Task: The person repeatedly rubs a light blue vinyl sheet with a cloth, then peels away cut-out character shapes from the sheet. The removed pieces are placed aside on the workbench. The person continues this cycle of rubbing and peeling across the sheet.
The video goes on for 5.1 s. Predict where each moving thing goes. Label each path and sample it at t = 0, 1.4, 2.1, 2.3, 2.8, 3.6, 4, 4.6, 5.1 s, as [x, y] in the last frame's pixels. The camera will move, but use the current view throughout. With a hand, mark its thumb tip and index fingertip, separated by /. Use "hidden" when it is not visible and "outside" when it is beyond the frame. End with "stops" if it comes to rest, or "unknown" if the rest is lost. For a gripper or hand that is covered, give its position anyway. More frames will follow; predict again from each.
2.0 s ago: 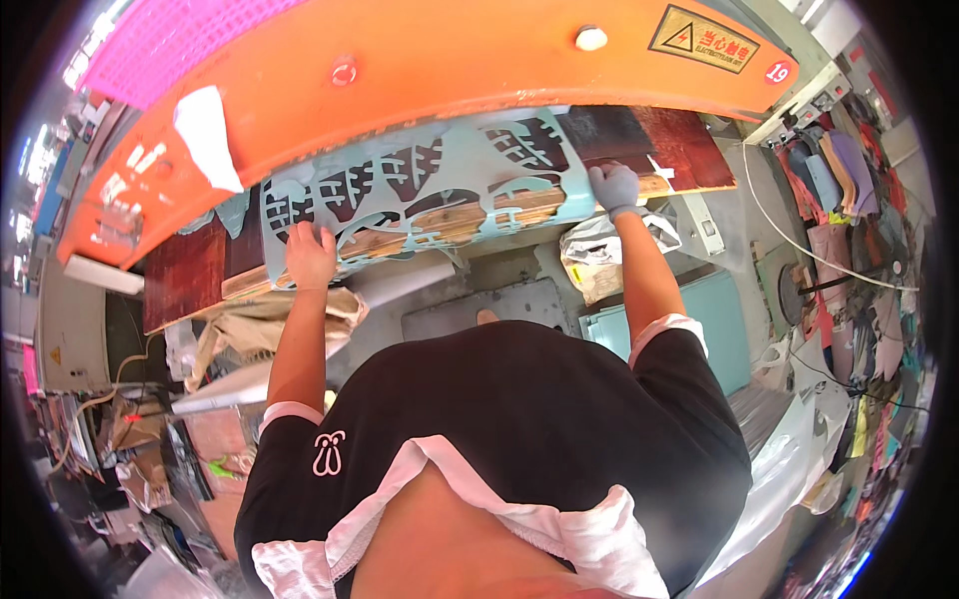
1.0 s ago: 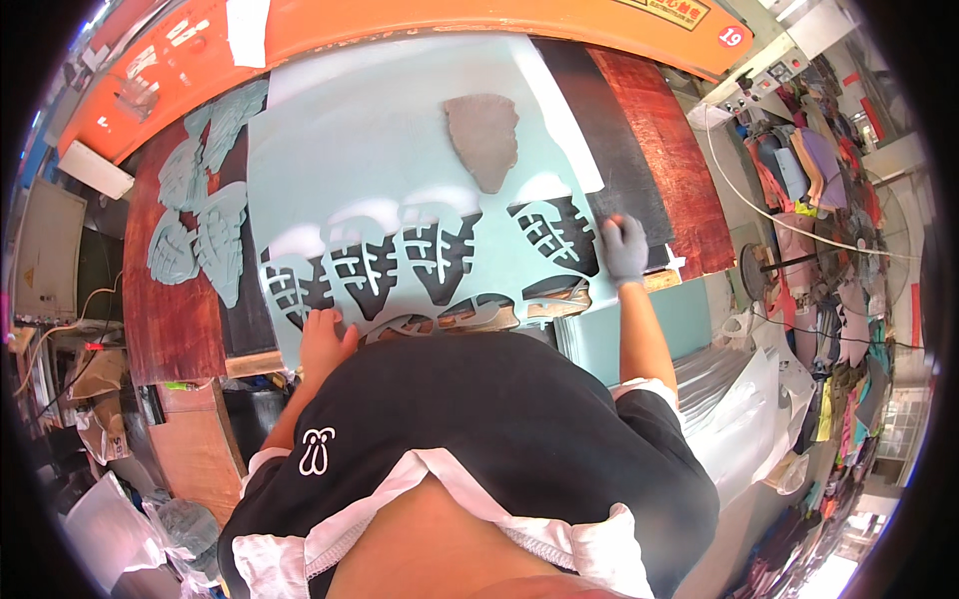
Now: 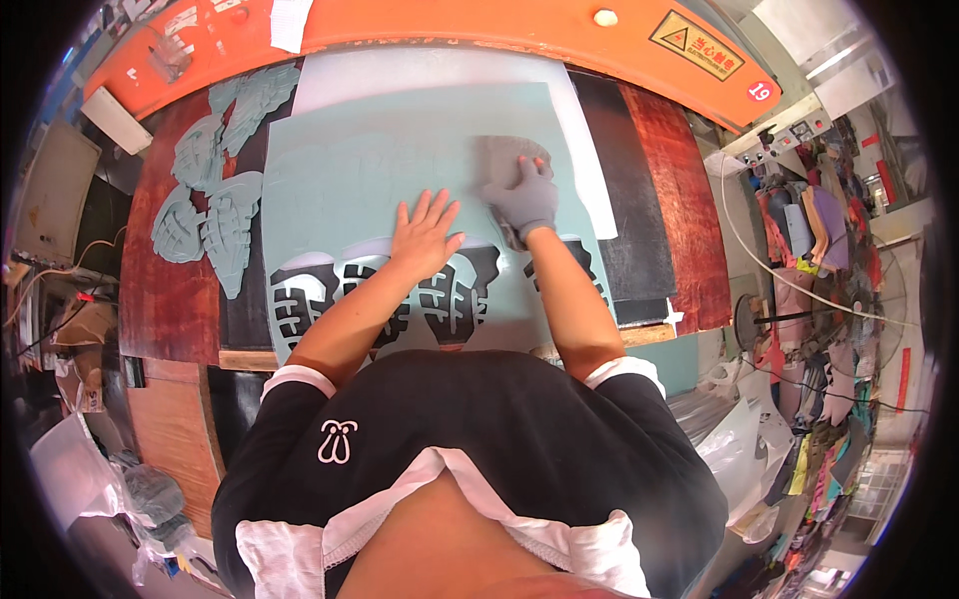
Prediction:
light blue vinyl sheet with cut-outs: [420, 210] [449, 197] [449, 197] [449, 197] [467, 226] [500, 255] [526, 273] [494, 265] [473, 262]
flat grey leaf-shaped cutting die: [512, 168] [518, 120] [509, 125] [510, 125] [513, 124] [549, 192] stops
red wooden sliding press table with mats: [427, 195] [427, 195] [427, 195] [427, 195] [427, 195] [427, 195] [427, 195] [427, 195] [454, 203]
left hand: [460, 238]/[453, 202] [475, 142]/[464, 111] [465, 131]/[460, 109] [466, 132]/[461, 109] [474, 146]/[461, 100] [508, 202]/[498, 156] [501, 212]/[496, 169] [461, 282]/[463, 239] [390, 355]/[383, 345]
right hand: [491, 190]/[527, 158] [547, 145]/[574, 117] [535, 149]/[559, 128] [543, 158]/[566, 136] [600, 258]/[598, 271] [622, 336]/[629, 340] [619, 351]/[628, 351] [626, 332]/[631, 341] [628, 325]/[632, 332]

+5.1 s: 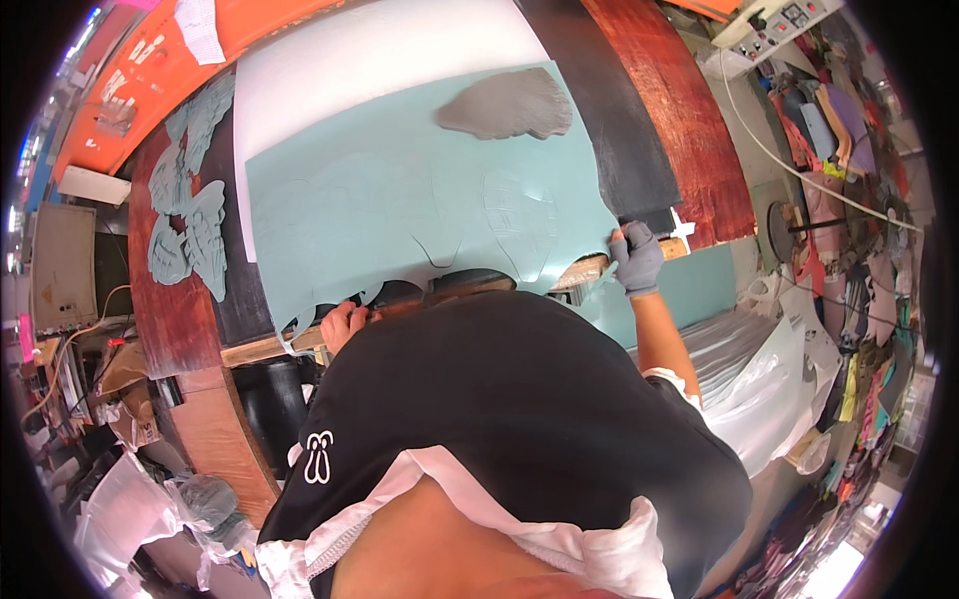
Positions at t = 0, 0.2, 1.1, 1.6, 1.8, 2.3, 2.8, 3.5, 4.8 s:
light blue vinyl sheet with cut-outs: [427, 202] [424, 203] [446, 211] [451, 237] [451, 237] [457, 274] [480, 384] [518, 401] [518, 401]
flat grey leaf-shaped cutting die: [509, 105] [509, 105] [509, 105] [509, 105] [509, 105] [509, 105] [509, 105] [571, 281] [732, 347]
red wooden sliding press table with mats: [420, 150] [423, 149] [445, 199] [460, 241] [460, 240] [468, 275] [477, 381] [517, 417] [517, 417]
left hand: [373, 315]/[362, 307] [376, 309]/[367, 303] [373, 280]/[362, 282] [370, 280]/[361, 282] [368, 277]/[358, 281] [406, 365]/[397, 366] [459, 473]/[452, 476] [506, 493]/[498, 490] [546, 473]/[538, 462]
right hand: [615, 231]/[621, 239] [617, 227]/[622, 235] [646, 112]/[630, 109] [625, 214]/[628, 210] [615, 200]/[623, 202] [637, 293]/[641, 295] [606, 414]/[631, 400] [581, 422]/[567, 383] [684, 389]/[703, 361]

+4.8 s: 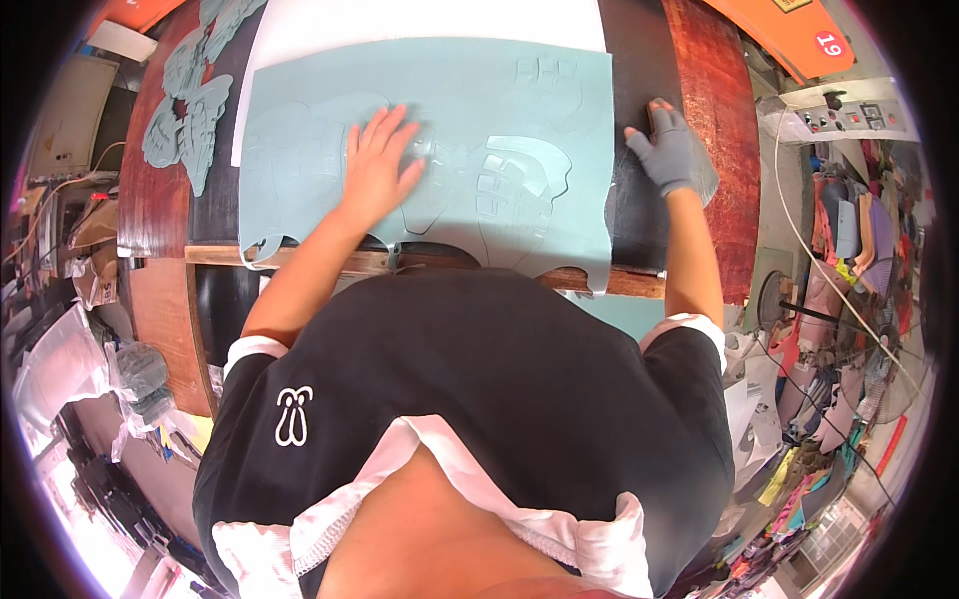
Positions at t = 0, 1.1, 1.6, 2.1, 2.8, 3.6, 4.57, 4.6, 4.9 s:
light blue vinyl sheet with cut-outs: [435, 153] [432, 134] [430, 142] [438, 141] [433, 132] [424, 141] [387, 149] [390, 148] [401, 143]
bunch of light blue cut-out pieces: [524, 187] [542, 180] [607, 68] outside [460, 157] outside outside outside outside
left hand: [420, 160]/[415, 124] [500, 212]/[524, 236] [434, 250]/[447, 239] [423, 201]/[438, 213] [427, 187]/[453, 187] [362, 196]/[393, 193] [308, 206]/[331, 202] [302, 207]/[325, 201] [266, 227]/[241, 224]
right hand: [630, 130]/[653, 100] [542, 253]/[535, 211] [655, 40]/[644, 52] outside [479, 211]/[468, 181] outside outside outside outside

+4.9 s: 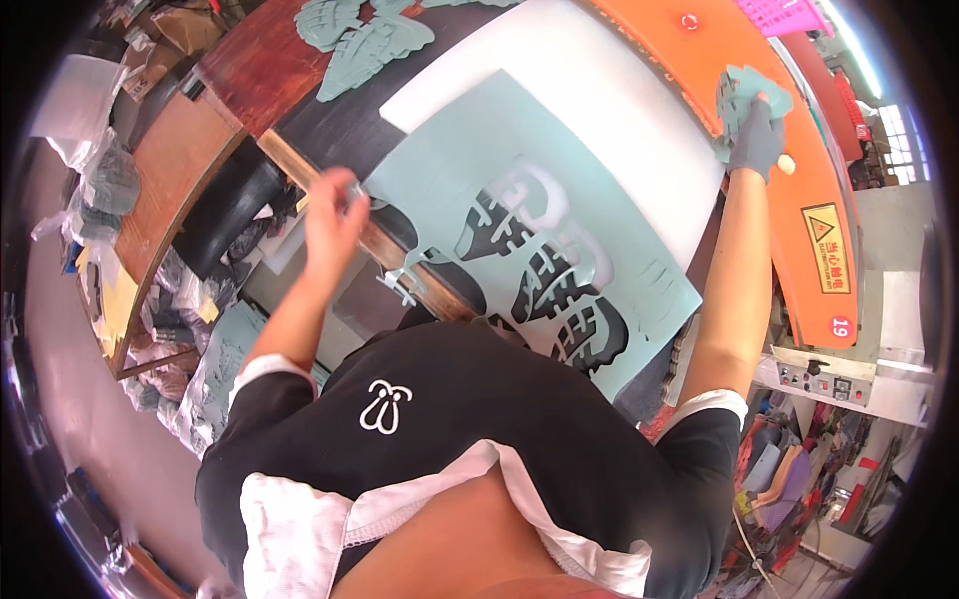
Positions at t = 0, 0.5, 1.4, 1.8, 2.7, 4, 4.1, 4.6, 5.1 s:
light blue vinyl sheet with cut-outs: [524, 232] [530, 209] [525, 237] [535, 249] [539, 254] [529, 261] [533, 245] [540, 245] [506, 242]
bunch of light blue cut-out pieces: [746, 105] [439, 170] [656, 118] [793, 283] [643, 282] [680, 312] [709, 337] [749, 334] [779, 344]
left hand: [366, 198]/[347, 175] [400, 162]/[422, 169] [409, 170]/[418, 168] [418, 127]/[419, 104] [610, 236]/[608, 240] [632, 225]/[627, 215] [614, 213]/[620, 195] [618, 215]/[620, 195] [649, 245]/[678, 219]
right hand: [762, 101]/[752, 97] [420, 220]/[431, 185] [715, 136]/[713, 132] [812, 288]/[807, 282] [626, 269]/[638, 272] [696, 334]/[687, 320] [723, 352]/[716, 336] [775, 365]/[770, 355] [801, 365]/[795, 350]

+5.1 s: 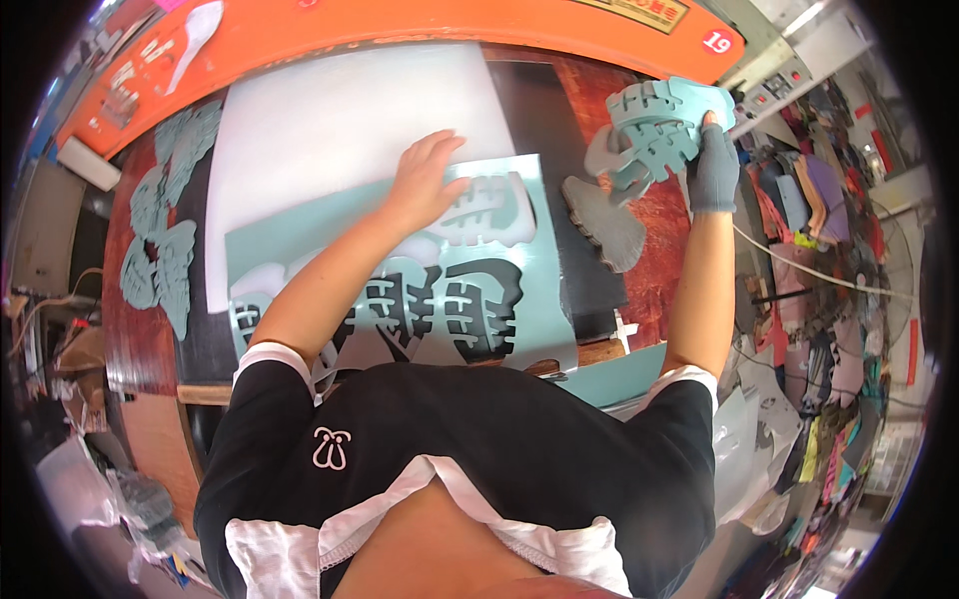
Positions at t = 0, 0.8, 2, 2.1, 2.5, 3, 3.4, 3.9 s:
light blue vinyl sheet with cut-outs: [412, 270] [412, 270] [389, 291] [394, 284] [402, 271] [412, 267] [430, 286] [480, 354]
bunch of light blue cut-out pieces: [659, 127] [455, 178] [175, 259] stops
left hand: [462, 185]/[458, 140] [435, 134]/[396, 80] [312, 275]/[286, 260] [314, 277]/[288, 261] [279, 295]/[248, 281] [237, 305]/[243, 295] [279, 243]/[285, 248] [338, 289]/[342, 294]
right hand: [712, 115]/[695, 106] [473, 126]/[459, 123] [184, 301]/[170, 279] [227, 296]/[209, 275] [554, 212]/[576, 197] [616, 267]/[606, 255] [631, 307]/[619, 309] [626, 506]/[617, 498]

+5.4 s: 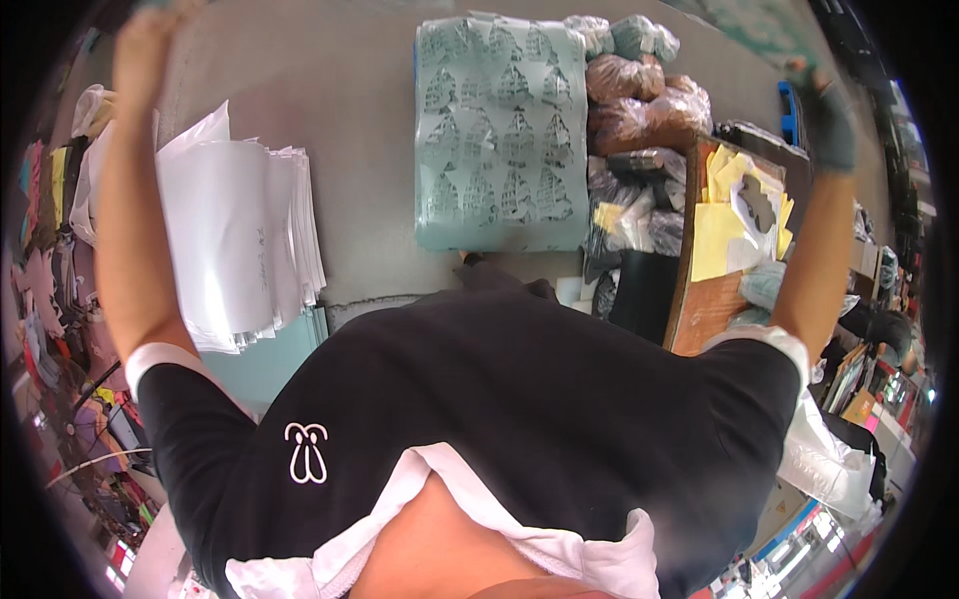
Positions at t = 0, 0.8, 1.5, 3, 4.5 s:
light blue vinyl sheet with cut-outs: [749, 27] [473, 152] hidden hidden hidden
uncut light blue vinyl sheet: [262, 367] [262, 367] [262, 367] [246, 353] [226, 365]
left hand: [183, 16]/outside [333, 311]/[326, 300] [300, 375]/[303, 375] [188, 308]/[185, 306] [219, 382]/[214, 376]
right hand: [818, 73]/[803, 57] [530, 199]/[534, 198] [183, 296]/[189, 286] [142, 353]/[138, 353] [134, 348]/[134, 343]

